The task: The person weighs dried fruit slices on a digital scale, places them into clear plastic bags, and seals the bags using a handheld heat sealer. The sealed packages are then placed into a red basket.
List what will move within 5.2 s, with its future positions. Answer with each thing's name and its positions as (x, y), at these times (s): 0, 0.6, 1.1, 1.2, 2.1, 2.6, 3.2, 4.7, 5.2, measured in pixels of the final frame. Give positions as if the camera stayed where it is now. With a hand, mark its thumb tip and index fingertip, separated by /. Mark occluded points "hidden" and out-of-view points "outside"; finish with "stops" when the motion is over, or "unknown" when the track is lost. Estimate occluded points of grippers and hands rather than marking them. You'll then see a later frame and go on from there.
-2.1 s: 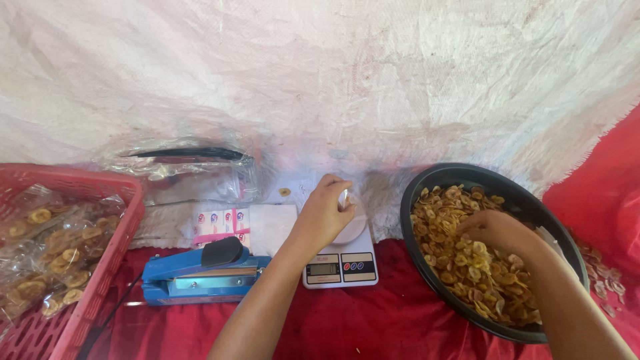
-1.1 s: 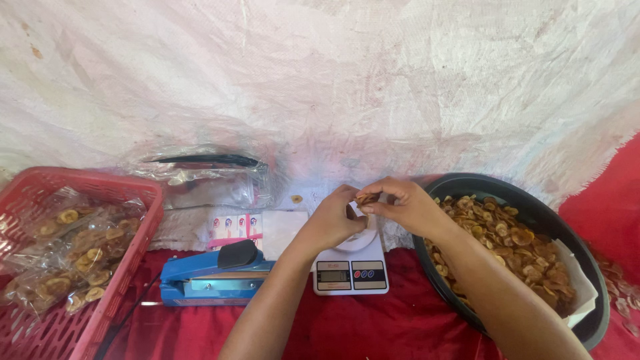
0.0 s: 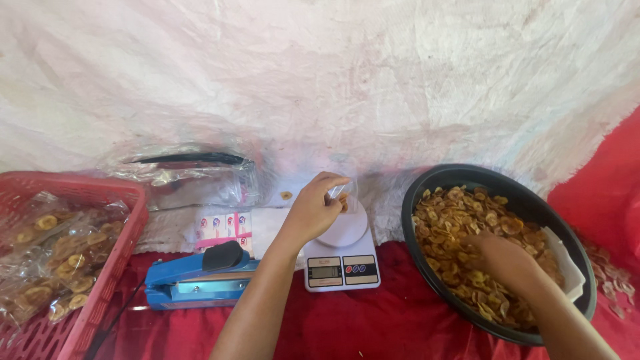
clear plastic bag: (341, 198) (345, 203) (344, 204) (344, 205) (350, 210) (339, 200) (345, 202) (352, 212) (340, 201)
left hand: (337, 202)/(349, 181) (340, 208)/(352, 185) (338, 209)/(349, 187) (338, 209)/(350, 188) (345, 215)/(356, 195) (337, 201)/(345, 183) (337, 205)/(350, 185) (349, 213)/(360, 196) (337, 204)/(346, 184)
right hand: (468, 265)/(462, 240) (468, 230)/(464, 221) (466, 226)/(460, 217) (466, 226)/(458, 217) (380, 207)/(376, 200) (437, 243)/(433, 220) (470, 228)/(458, 219) (374, 196)/(373, 192) (427, 197)/(429, 190)

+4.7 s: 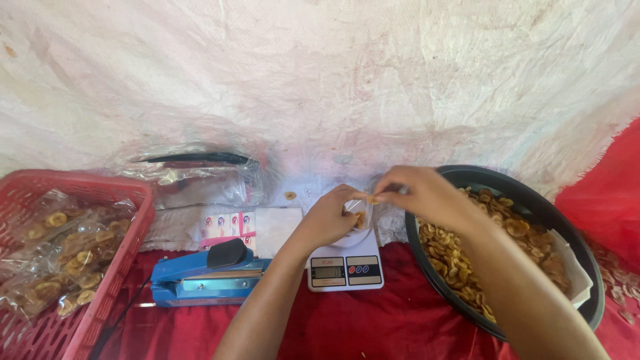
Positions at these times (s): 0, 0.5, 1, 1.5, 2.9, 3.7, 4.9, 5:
clear plastic bag: (357, 214) (346, 203) (347, 202) (358, 215) (342, 209) (349, 216) (347, 211) (347, 208)
dried fruit slice: hidden hidden (449, 216) (380, 207) hidden hidden hidden hidden
left hand: (354, 216)/(365, 198) (342, 206)/(351, 186) (344, 205)/(355, 186) (358, 217)/(364, 199) (334, 211)/(348, 210) (340, 225)/(349, 231) (347, 205)/(342, 198) (343, 202)/(343, 195)
right hand: (380, 199)/(378, 195) (432, 201)/(435, 194) (452, 219)/(449, 213) (383, 203)/(376, 200) (371, 225)/(364, 219) (456, 219)/(451, 209) (450, 242)/(449, 233) (458, 235)/(452, 229)

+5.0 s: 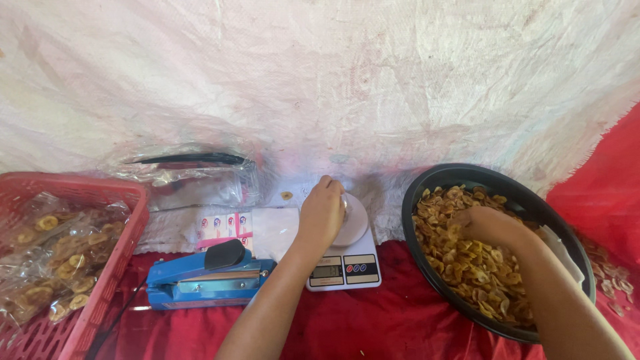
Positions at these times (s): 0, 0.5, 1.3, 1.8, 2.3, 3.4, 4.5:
dried fruit slice: hidden hidden hidden (426, 202) (348, 202) hidden hidden
left hand: (340, 201)/(340, 194) (340, 200)/(346, 188) (337, 203)/(346, 185) (342, 206)/(350, 187) (344, 209)/(348, 193) (331, 215)/(333, 216) (335, 225)/(333, 222)
right hand: (455, 232)/(449, 226) (433, 218)/(430, 218) (426, 207)/(421, 201) (433, 203)/(428, 198) (356, 208)/(351, 201) (412, 219)/(405, 211) (347, 220)/(353, 225)

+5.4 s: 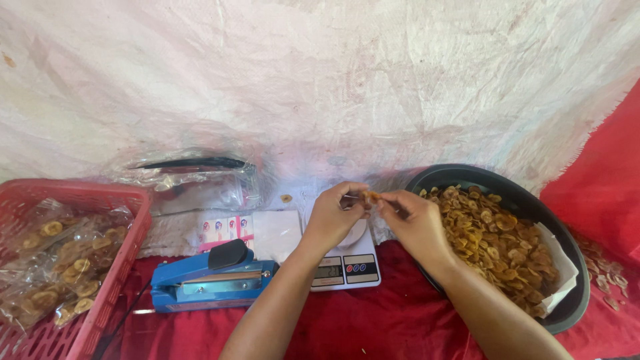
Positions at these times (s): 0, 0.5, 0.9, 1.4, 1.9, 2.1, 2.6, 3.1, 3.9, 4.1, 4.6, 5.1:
clear plastic bag: (352, 207) (340, 220) (340, 220) (339, 225) (341, 224) (344, 225) (345, 219) (345, 219) (345, 195) (346, 196) (337, 190) (332, 179)
dried fruit slice: (372, 197) (461, 178) hidden hidden hidden hidden hidden hidden hidden hidden hidden hidden
left hand: (362, 206)/(367, 189) (429, 216)/(436, 181) (332, 196)/(337, 184) (321, 213)/(330, 209) (325, 224)/(335, 224) (333, 236)/(342, 236) (318, 233)/(321, 226) (320, 222)/(326, 210) (335, 176)/(325, 162) (332, 182)/(333, 180) (317, 172)/(330, 170) (304, 169)/(320, 165)
right hand: (380, 206)/(378, 197) (468, 185)/(465, 179) (365, 250)/(364, 246) (383, 244)/(382, 240) (393, 248)/(382, 237) (379, 251)/(364, 234) (371, 238)/(365, 226) (370, 219)/(373, 219) (363, 180)/(357, 178) (360, 175)/(353, 173) (364, 171)/(361, 166) (357, 174)/(350, 174)

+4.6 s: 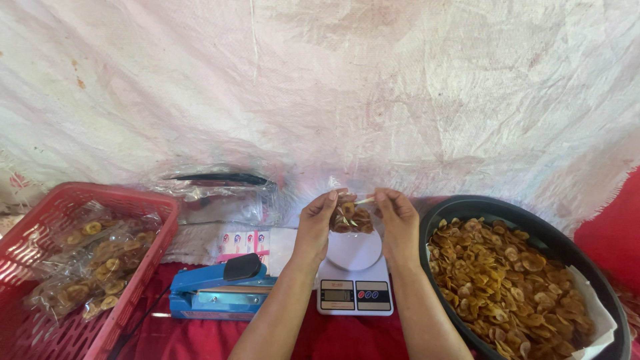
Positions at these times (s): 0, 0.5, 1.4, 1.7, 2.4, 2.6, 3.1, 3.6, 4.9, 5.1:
clear plastic bag: (351, 212) (347, 201) (339, 225) (330, 234) (222, 300) (222, 300) (223, 296) (217, 296) (224, 287) (223, 288)
left hand: (332, 193)/(346, 192) (320, 189)/(336, 186) (319, 210)/(332, 209) (307, 220)/(318, 218) (220, 318)/(212, 298) (224, 313)/(217, 293) (220, 307)/(209, 294) (224, 303)/(207, 291) (236, 300)/(196, 290) (235, 301)/(193, 291)
right hand: (379, 195)/(376, 190) (372, 198)/(365, 197) (360, 206)/(353, 201) (350, 213)/(341, 211) (237, 302)/(218, 295) (242, 311)/(226, 305) (247, 297)/(226, 284) (235, 303)/(207, 287) (234, 278)/(220, 261) (241, 288)/(228, 267)

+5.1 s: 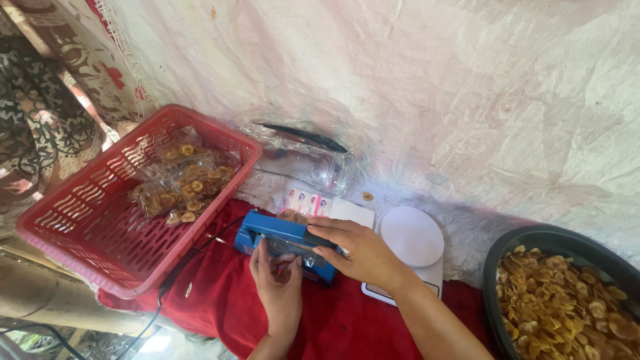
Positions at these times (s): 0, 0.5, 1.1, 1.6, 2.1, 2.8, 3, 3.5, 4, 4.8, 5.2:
clear plastic bag: (290, 245) (292, 231) (291, 230) (291, 231) (287, 242) (288, 244) (291, 242) (290, 246) (287, 243) (289, 233) (290, 231)
left hand: (298, 261)/(264, 238) (298, 262)/(263, 238) (298, 260)/(263, 237) (299, 262)/(266, 238) (298, 260)/(273, 238) (300, 256)/(269, 237) (300, 259)/(268, 239) (299, 259)/(280, 241) (297, 260)/(271, 242) stops

